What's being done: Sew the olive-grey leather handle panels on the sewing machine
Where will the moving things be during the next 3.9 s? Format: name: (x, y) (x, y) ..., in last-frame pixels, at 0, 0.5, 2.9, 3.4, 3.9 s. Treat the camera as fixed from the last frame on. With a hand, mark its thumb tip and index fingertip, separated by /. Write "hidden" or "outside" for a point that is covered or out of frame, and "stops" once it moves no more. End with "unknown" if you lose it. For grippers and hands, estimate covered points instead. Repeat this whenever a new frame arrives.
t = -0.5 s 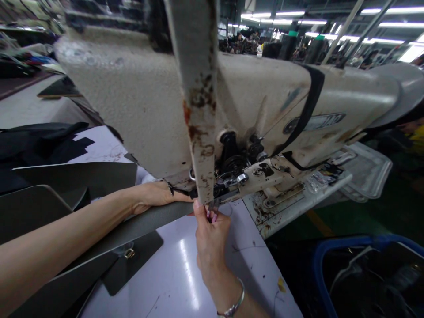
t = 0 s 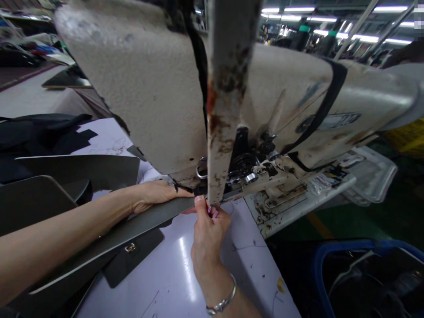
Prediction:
olive-grey leather panel with wrapped handle: (136, 228) (170, 255) (171, 266) hidden hidden
pink thread snips: (213, 211) (216, 209) hidden hidden (269, 228)
right hand: (201, 195)/(190, 209) (202, 198)/(198, 214) unknown

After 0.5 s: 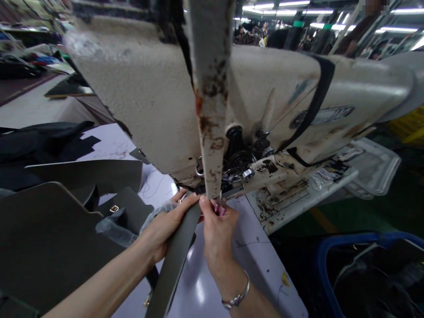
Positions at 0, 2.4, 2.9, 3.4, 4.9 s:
olive-grey leather panel with wrapped handle: (176, 252) (178, 262) hidden hidden (172, 170)
olive-grey leather panel with wrapped handle: (126, 223) (126, 223) (126, 223) (126, 223) (169, 274)
pink thread snips: (218, 208) hidden hidden (271, 224) (216, 242)
left hand: (201, 197)/(194, 196) (189, 203)/(187, 197) unknown

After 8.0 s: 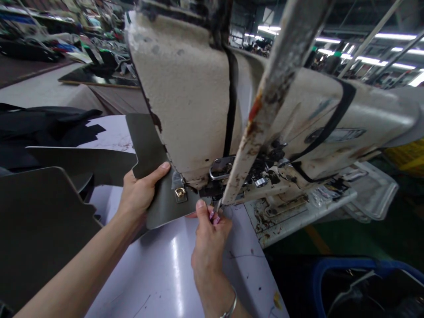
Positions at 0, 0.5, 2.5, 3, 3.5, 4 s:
olive-grey leather panel with wrapped handle: (177, 169) (177, 169) (177, 169) (154, 183) (107, 177) hidden
olive-grey leather panel with wrapped handle: (166, 177) (160, 175) (175, 232) (157, 235) stops
pink thread snips: (215, 214) (213, 211) (232, 214) (180, 217) (180, 205) (166, 228)
left hand: (170, 163)/(164, 164) (163, 168)/(158, 164) (203, 292)/(203, 304) (159, 181)/(158, 182) (86, 166)/(81, 160) unknown
right hand: (202, 201)/(194, 217) (200, 199)/(193, 215) (219, 207)/(218, 213) (185, 196)/(162, 208) (187, 191)/(169, 192) (175, 204)/(154, 217)

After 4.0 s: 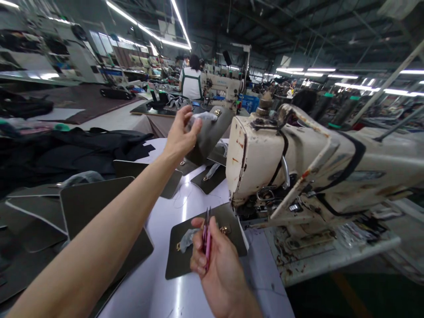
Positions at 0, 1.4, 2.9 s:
olive-grey leather panel with wrapped handle: (197, 240) (204, 244) (208, 245)
pink thread snips: (207, 237) (266, 240) (263, 249)
right hand: (214, 217)/(198, 226) (246, 242)/(242, 240) (243, 246)/(243, 259)

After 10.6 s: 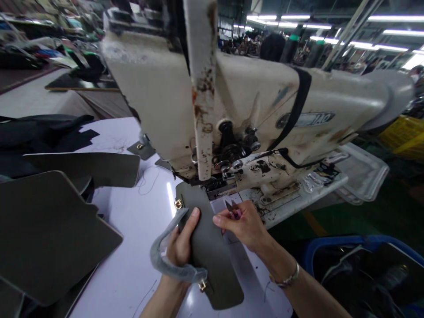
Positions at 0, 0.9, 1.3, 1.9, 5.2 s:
olive-grey leather panel with wrapped handle: (207, 245) (203, 227) (199, 216) (195, 212) (186, 204)
pink thread snips: (233, 211) (229, 199) (228, 198) (226, 197) hidden
left hand: (198, 213)/(200, 212) (192, 195)/(194, 195) (191, 186)/(191, 187) (198, 189)/(194, 183) (191, 182)/(203, 180)
right hand: (214, 219)/(218, 231) (207, 204)/(212, 212) (206, 194)/(210, 204) (207, 191)/(207, 200) unknown

